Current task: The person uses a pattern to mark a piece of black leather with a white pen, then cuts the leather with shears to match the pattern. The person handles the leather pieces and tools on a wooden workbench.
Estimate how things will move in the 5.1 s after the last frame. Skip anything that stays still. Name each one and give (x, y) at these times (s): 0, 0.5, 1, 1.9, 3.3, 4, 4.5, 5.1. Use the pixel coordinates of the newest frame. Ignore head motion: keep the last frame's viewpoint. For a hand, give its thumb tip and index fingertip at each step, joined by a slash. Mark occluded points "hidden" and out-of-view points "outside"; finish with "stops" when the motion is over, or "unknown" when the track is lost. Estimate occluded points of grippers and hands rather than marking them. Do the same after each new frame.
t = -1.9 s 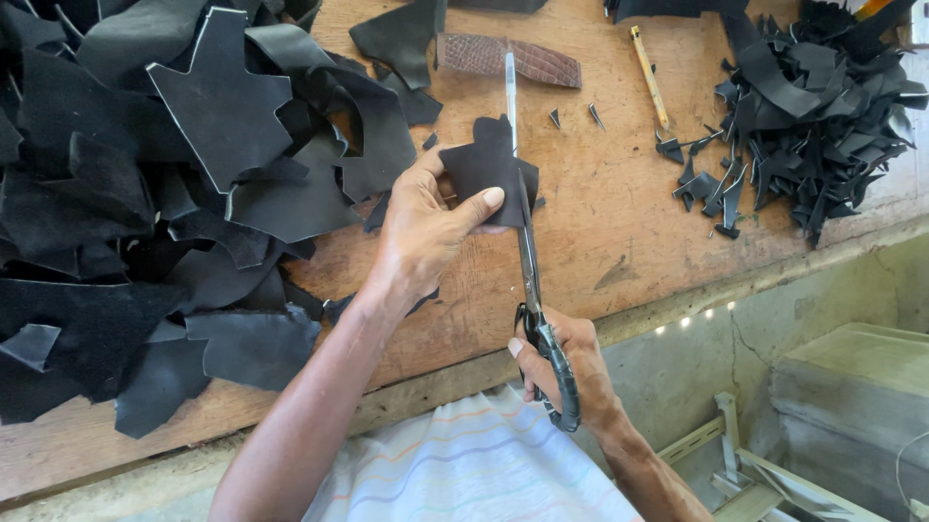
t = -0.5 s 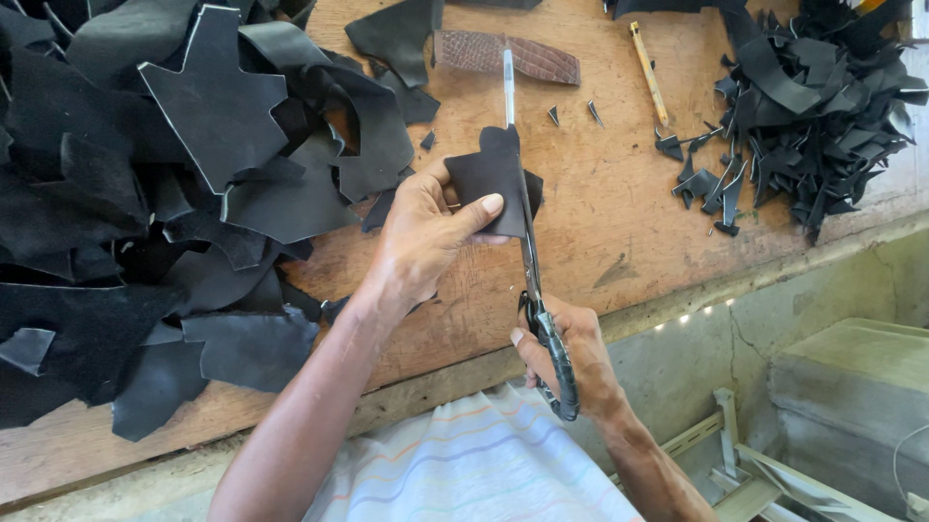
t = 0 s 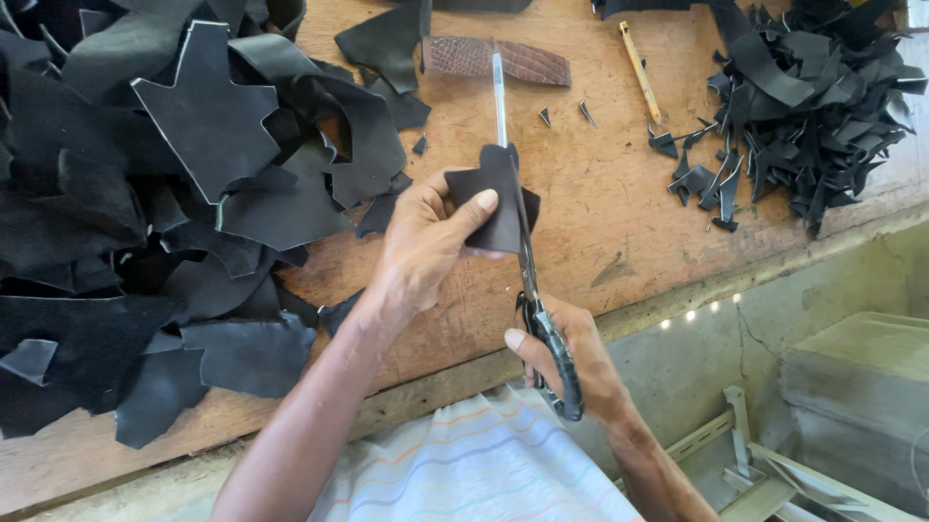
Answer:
black-handled metal shears: (533, 307) (538, 303) (538, 301) (581, 313) (617, 291) (596, 225) (542, 229) (602, 199)
small four-sided black leather piece: (493, 203) (498, 206) (496, 204) (500, 226) (521, 235) (492, 268) stops
curved black leather piece with white edge: (377, 215) (377, 215) (377, 215) (377, 215) (377, 215) (377, 215) (392, 253) (394, 252)
left hand: (490, 193)/(496, 185) (498, 204)/(504, 198) (504, 205)/(507, 200) (519, 237)/(526, 225) (545, 260)/(535, 226) (503, 234)/(530, 218) (417, 329)/(438, 282) (428, 321)/(434, 282)
right hand: (510, 333)/(521, 338) (514, 324)/(518, 325) (516, 322)/(528, 328) (564, 354)/(574, 346) (579, 320)/(587, 319) (554, 259)/(575, 242) (524, 276)/(540, 261) (586, 247)/(603, 221)

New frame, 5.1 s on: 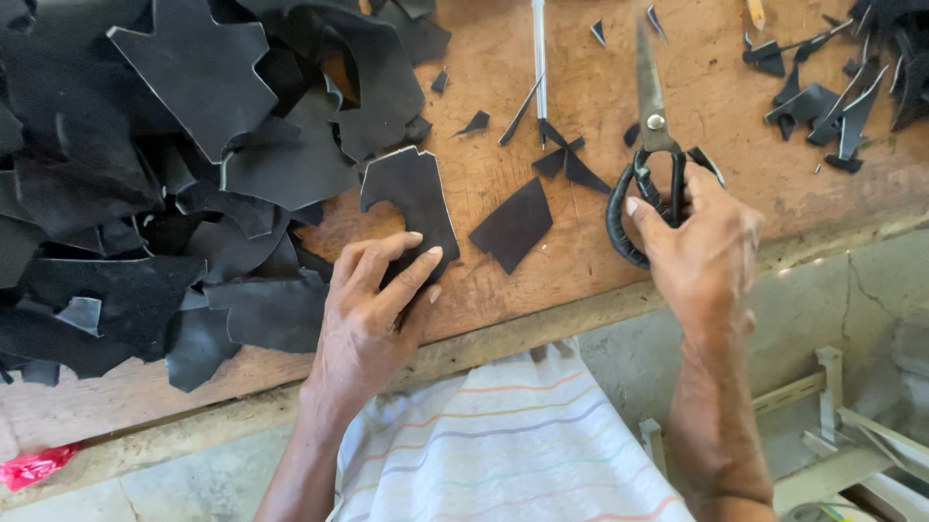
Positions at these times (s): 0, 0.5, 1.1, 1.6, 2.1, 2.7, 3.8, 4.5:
small four-sided black leather piece: (511, 226) (511, 226) (510, 227) (535, 211) (531, 242) (512, 231) (522, 230) (502, 229)
curved black leather piece with white edge: (415, 207) (413, 207) (416, 226) (411, 220) (409, 222) (433, 211) (435, 214) (437, 206)
left hand: (433, 292)/(436, 251) (428, 287)/(426, 253) (432, 287)/(361, 183) (424, 276)/(402, 182) (421, 272)/(401, 182) (420, 281)/(431, 235) (433, 300)/(434, 243) (411, 304)/(437, 260)
right hand: (631, 204)/(657, 170) (636, 202)/(678, 171) (519, 245)/(558, 201) (560, 220)/(559, 191) (548, 238)/(556, 198) (519, 224)/(522, 188) (543, 188)/(532, 178) (520, 217)/(519, 186)

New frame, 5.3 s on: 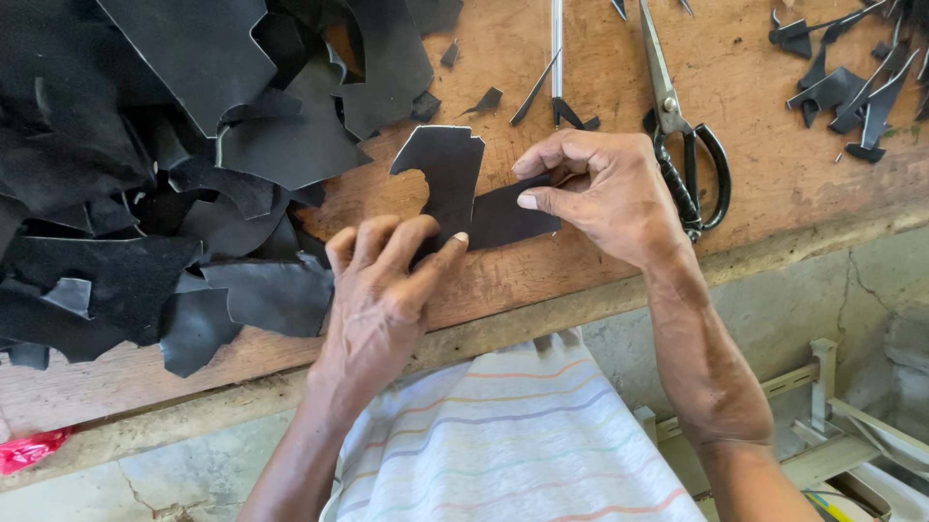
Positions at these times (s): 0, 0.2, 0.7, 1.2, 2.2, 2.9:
curved black leather piece with white edge: (449, 188) (448, 189) (450, 188) (453, 189) (434, 212) (445, 203)
left hand: (411, 285)/(461, 241) (414, 283)/(465, 235) (410, 291)/(465, 235) (391, 282)/(455, 244) (455, 343)/(457, 272) (482, 352)/(491, 325)
right hand: (524, 197)/(523, 167) (522, 196)/(520, 167) (644, 164)/(617, 161) (516, 301)/(489, 262) (500, 308)/(479, 261) (576, 222)/(567, 187)

